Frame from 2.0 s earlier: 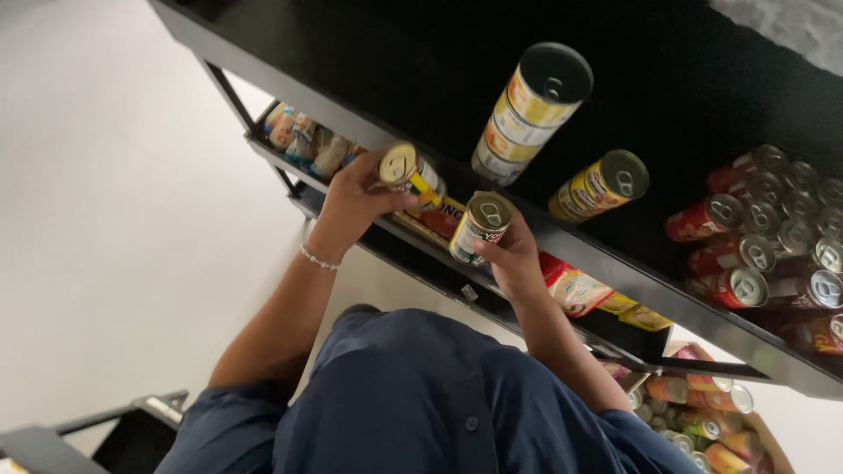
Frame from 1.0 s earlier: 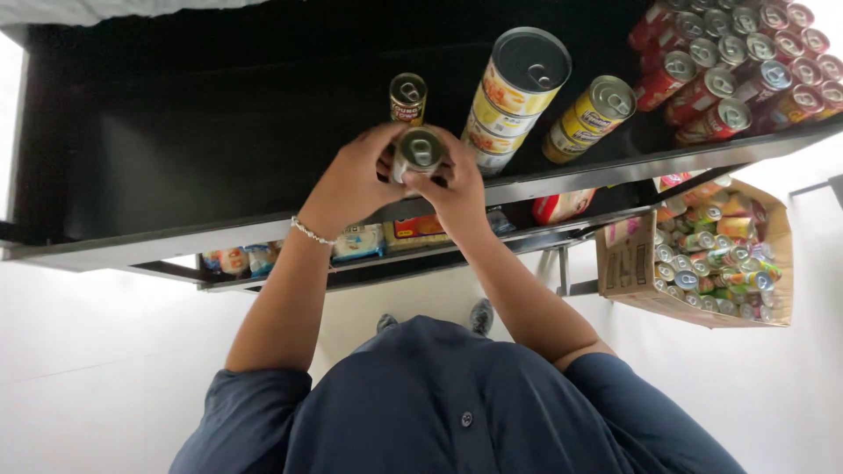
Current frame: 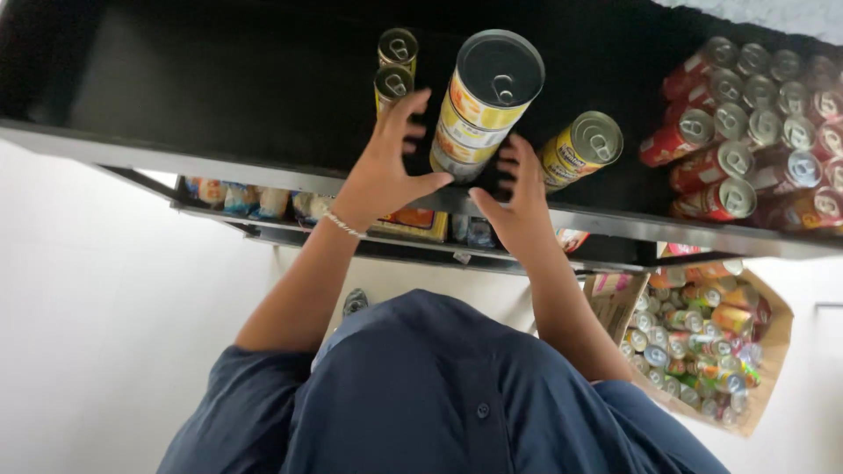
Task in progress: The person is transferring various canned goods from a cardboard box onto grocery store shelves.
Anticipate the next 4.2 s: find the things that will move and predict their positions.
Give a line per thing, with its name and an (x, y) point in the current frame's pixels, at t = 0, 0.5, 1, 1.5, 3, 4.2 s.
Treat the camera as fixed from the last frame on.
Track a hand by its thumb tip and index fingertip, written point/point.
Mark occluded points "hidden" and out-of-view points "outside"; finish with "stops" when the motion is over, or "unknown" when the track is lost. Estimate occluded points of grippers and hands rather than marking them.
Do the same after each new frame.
stack of wide yellow and white cans: (482, 105) (489, 125) (359, 97) (226, 93) (203, 78) outside
left hand: (444, 179)/(421, 94) (480, 161)/(504, 120) (365, 148)/(359, 107) (248, 131)/(205, 90) (243, 107)/(170, 75) (223, 32)/(194, 12)
right hand: (477, 192)/(515, 138) (472, 195)/(484, 141) (375, 178)/(374, 131) (269, 180)/(278, 124) (278, 180)/(293, 172) (251, 198)/(266, 181)

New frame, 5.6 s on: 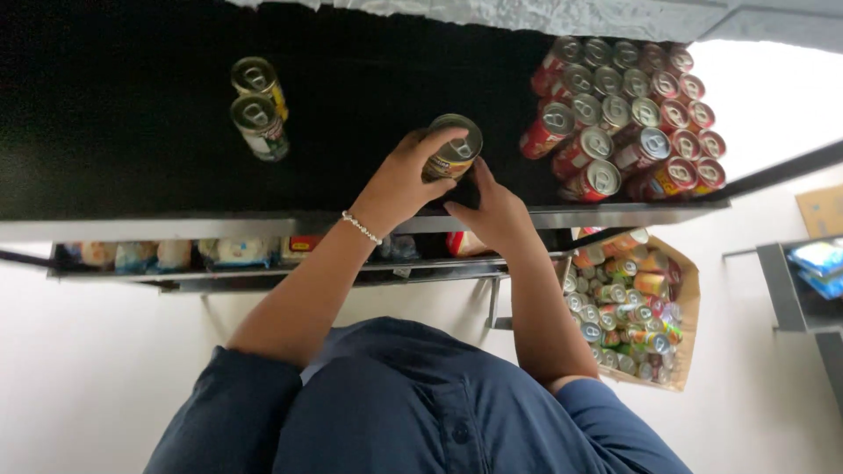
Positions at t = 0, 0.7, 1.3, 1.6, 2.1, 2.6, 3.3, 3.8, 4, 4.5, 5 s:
stack of small yellow cans: (450, 149) (216, 142) (31, 145) (1, 122) (28, 111) outside hidden hidden hidden hidden hidden
left hand: (452, 186)/(458, 129) (279, 170)/(266, 123) (104, 176)/(59, 118) (64, 141)/(13, 98) (67, 131)/(29, 88) (109, 159)/outside (458, 450)/(486, 444) outside outside/(610, 471) (642, 393)/(664, 385) (654, 390)/(652, 369)
right hand: (453, 202)/(475, 151) (292, 200)/(293, 174) (143, 193)/(147, 168) (109, 153)/(104, 150) (133, 130)/(120, 131) (144, 198)/(140, 183) (485, 471)/(484, 458) outside outside (674, 463)/(667, 456) (697, 441)/(701, 424)

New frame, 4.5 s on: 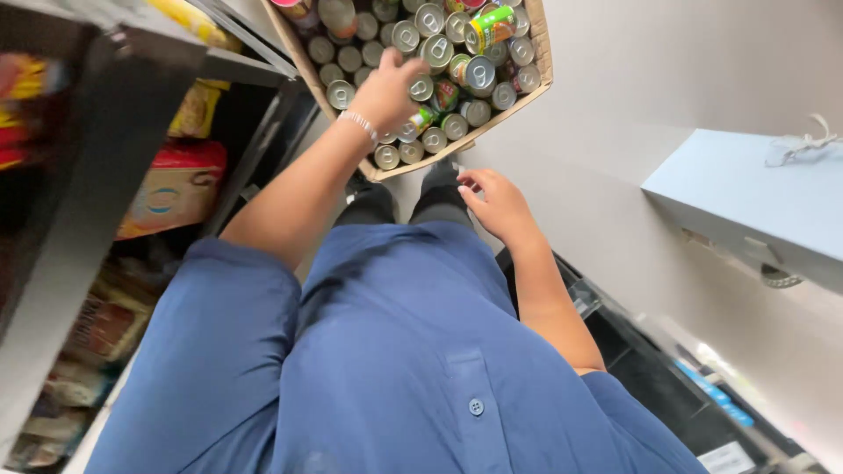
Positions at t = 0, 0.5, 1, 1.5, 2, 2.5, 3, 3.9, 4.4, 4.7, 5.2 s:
dark sardine can with yellow stripe: (420, 88) (419, 68) (512, 78) (524, 86) (514, 90) (533, 78) (516, 128) (531, 101) (368, 132) (61, 386) outside
bright green and white can: (416, 124) (416, 124) (418, 137) (404, 112) (386, 46) (407, 19) stops
green and orange can: (472, 72) (472, 72) (472, 72) (472, 72) (472, 72) (490, 62) (439, 66) (366, 70) hidden hidden hidden
green sardine can with red lettering: hidden hidden (430, 83) (430, 83) (430, 83) (430, 83) (430, 83) (438, 95) (239, 349) outside outside
left hand: (407, 115)/(425, 74) (430, 83)/(411, 56) (428, 166)/(398, 127) (405, 138)/(388, 114) (400, 86)/(393, 46) (493, 102)/(497, 59) unknown
right hand: (461, 191)/(459, 181) (476, 135)/(475, 103) (501, 108)/(501, 85) (511, 116)/(512, 77) (510, 116)/(500, 68) (529, 104)/(510, 74) (506, 141)/(506, 110) (517, 124)/(516, 98) (379, 160)/(340, 113) (90, 412)/outside outside

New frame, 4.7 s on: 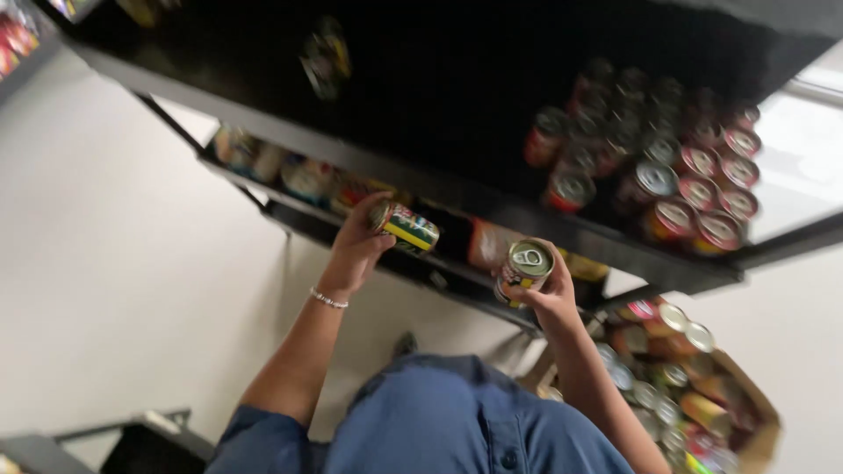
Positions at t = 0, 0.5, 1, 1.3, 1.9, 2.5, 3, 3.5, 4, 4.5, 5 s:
dark sardine can with yellow stripe: (523, 271) (367, 70) (354, 89) (361, 87) (339, 60) hidden hidden hidden hidden hidden hidden
green sardine can with red lettering: (404, 226) (313, 50) (341, 35) (347, 20) (334, 11) hidden hidden hidden hidden hidden hidden
left hand: (389, 235)/(390, 195) (329, 67)/(309, 28) (339, 49)/(338, 14) (346, 31)/outside (338, 62)/(335, 27) (469, 258)/(491, 237) (590, 406)/(602, 408) (576, 434)/(581, 421) (566, 441)/(571, 422) (572, 442)/(577, 419) (567, 443)/(569, 424)
right hand: (516, 288)/(525, 243) (357, 93)/(376, 54) (347, 110)/(361, 69) (350, 108)/(368, 74) (360, 100)/(365, 63) (484, 263)/(481, 254) (592, 453)/(588, 446) outside outside outside outside

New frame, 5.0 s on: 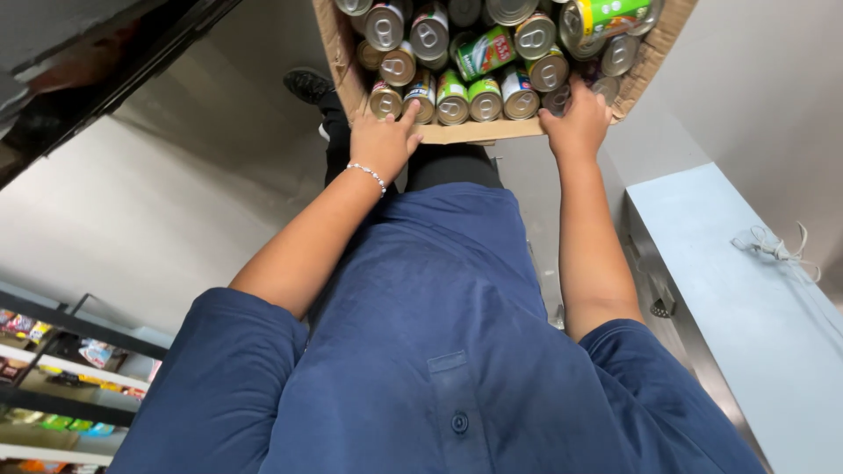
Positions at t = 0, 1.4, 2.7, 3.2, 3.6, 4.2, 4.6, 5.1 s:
yellow-labelled sardine can: (429, 32) (429, 32) (429, 32) (429, 32) (429, 32) (429, 32) (429, 32) (440, 63)
left hand: (416, 139)/(413, 106) (385, 96)/(401, 15) (404, 100)/(395, 21) (433, 42)/outside (417, 39)/outside (413, 44)/outside (414, 47)/outside (415, 83)/(408, 43)
right hand: (540, 114)/(565, 79) (453, 85)/(465, 33) (479, 78)/(474, 22) (472, 92)/(470, 36) (452, 94)/(457, 37) (465, 117)/(490, 70) (478, 107)/(517, 71) (496, 45)/(549, 28)

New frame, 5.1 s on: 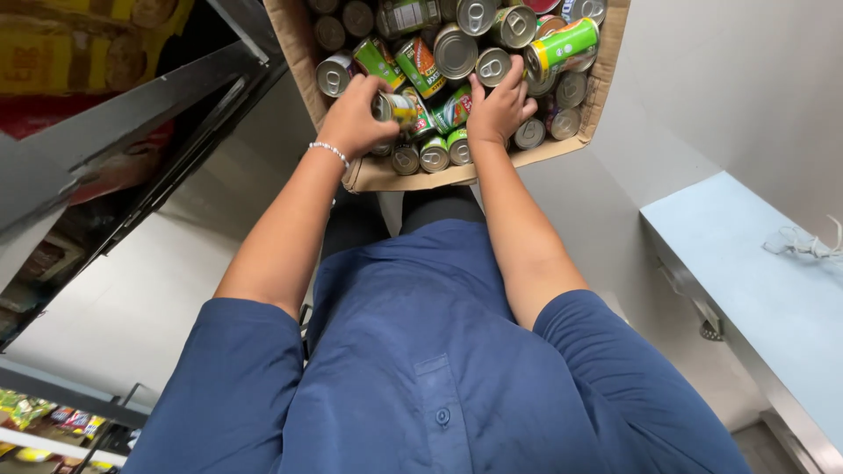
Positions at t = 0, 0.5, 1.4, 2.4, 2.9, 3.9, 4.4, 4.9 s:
yellow-labelled sardine can: (394, 109) (365, 200) outside outside hidden hidden hidden hidden
green sardine can with yellow stripe: (494, 68) (406, 267) outside outside hidden hidden hidden hidden
dark olive-labelled can: (408, 15) (408, 15) (408, 15) (408, 15) (408, 15) outside outside hidden
small green pull-tab can: (515, 26) (515, 26) (515, 26) (515, 26) (515, 26) outside outside outside
yellow-green pull-tab can: (477, 13) (477, 13) (477, 13) (477, 13) (477, 13) (477, 13) outside outside
left hand: (393, 124)/(383, 90) (324, 230)/(325, 175) outside outside (72, 281)/outside outside outside outside
right hand: (471, 76)/(516, 53) (455, 181)/(460, 118) outside outside (125, 281)/(96, 287) outside outside outside

